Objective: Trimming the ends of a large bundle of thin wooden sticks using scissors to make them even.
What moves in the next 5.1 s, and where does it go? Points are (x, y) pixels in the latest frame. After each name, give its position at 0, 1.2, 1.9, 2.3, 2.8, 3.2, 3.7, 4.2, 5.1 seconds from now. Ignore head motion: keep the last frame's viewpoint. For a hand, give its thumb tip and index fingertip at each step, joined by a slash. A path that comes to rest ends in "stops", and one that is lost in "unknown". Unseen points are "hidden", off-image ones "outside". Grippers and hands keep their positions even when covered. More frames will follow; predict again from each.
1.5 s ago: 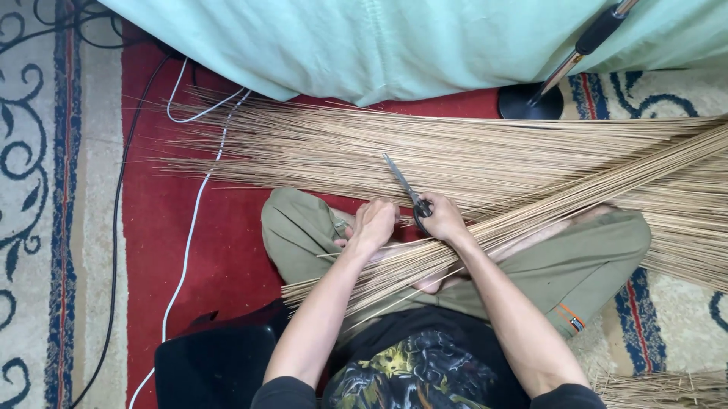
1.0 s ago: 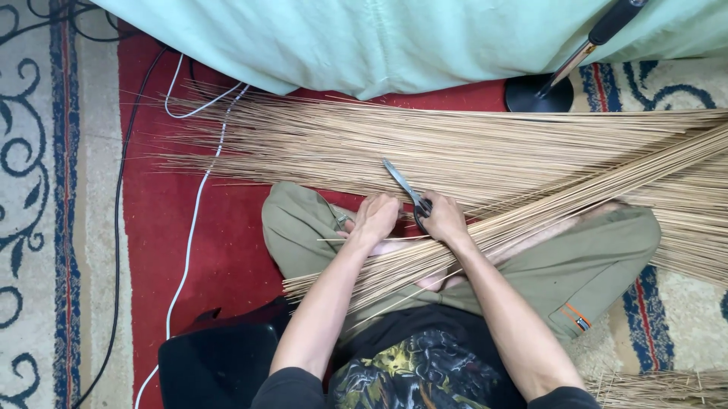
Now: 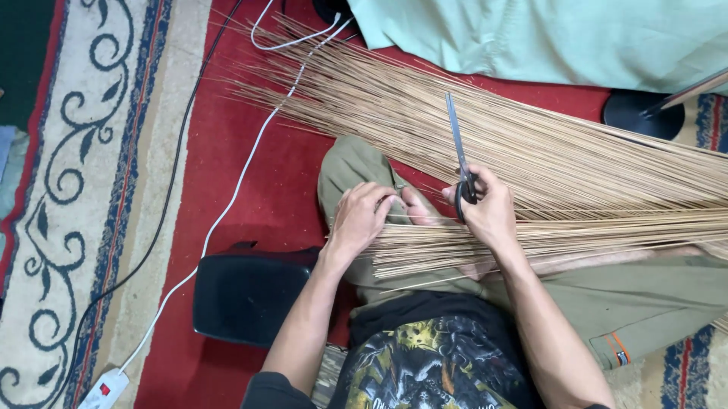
black-handled scissors: (463, 168) (410, 180) (383, 277) (375, 263) (373, 249) (370, 243) stops
bundle of thin wooden sticks: (552, 237) (516, 216) stops
left hand: (393, 199)/(397, 196) (356, 210)/(358, 212) (352, 203)/(353, 204) (351, 204)/(352, 202) (355, 205)/(357, 205) (355, 206)/(355, 206) (356, 206)/(356, 205) (355, 207)/(356, 208) (354, 211)/(356, 215)
right hand: (448, 195)/(459, 171) (391, 203)/(404, 182) (373, 288)/(373, 294) (363, 272)/(367, 277) (359, 253)/(365, 262) (356, 248)/(361, 256) stops

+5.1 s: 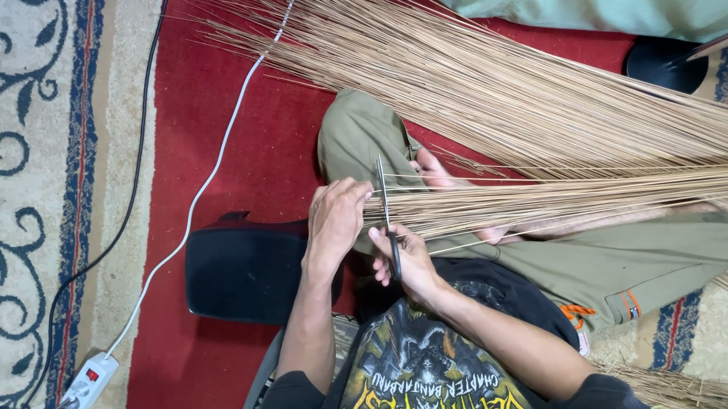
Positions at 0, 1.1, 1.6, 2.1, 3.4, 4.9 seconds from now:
black-handled scissors: (388, 225) (387, 233) (377, 268) (439, 227) (516, 137) (502, 151)
bundle of thin wooden sticks: (546, 201) (545, 200) (543, 198) (555, 200) (573, 200) (573, 200)
left hand: (371, 192)/(371, 196) (365, 189)/(366, 188) (345, 184)/(347, 178) (372, 181)/(374, 179) (479, 164)/(481, 165) unknown
right hand: (374, 230)/(378, 239) (373, 243)/(377, 246) (377, 291)/(369, 262) (431, 262)/(423, 228) (510, 169)/(517, 141) (507, 175)/(506, 152)

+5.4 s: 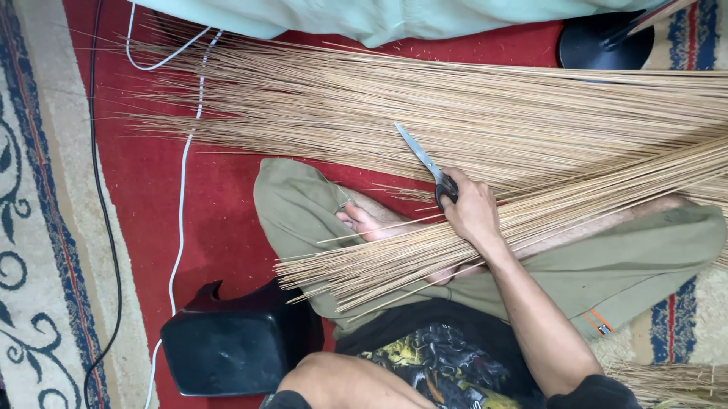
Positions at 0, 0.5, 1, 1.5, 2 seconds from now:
black-handled scissors: (437, 174) (431, 170) (361, 205) (367, 217) (368, 231)
bundle of thin wooden sticks: (518, 219) (518, 219) (497, 228) (514, 217) (515, 218)
right hand: (443, 198)/(441, 173) (441, 196)/(438, 167) (372, 235)/(363, 204) (369, 244)/(376, 214) (376, 254)/(377, 229)

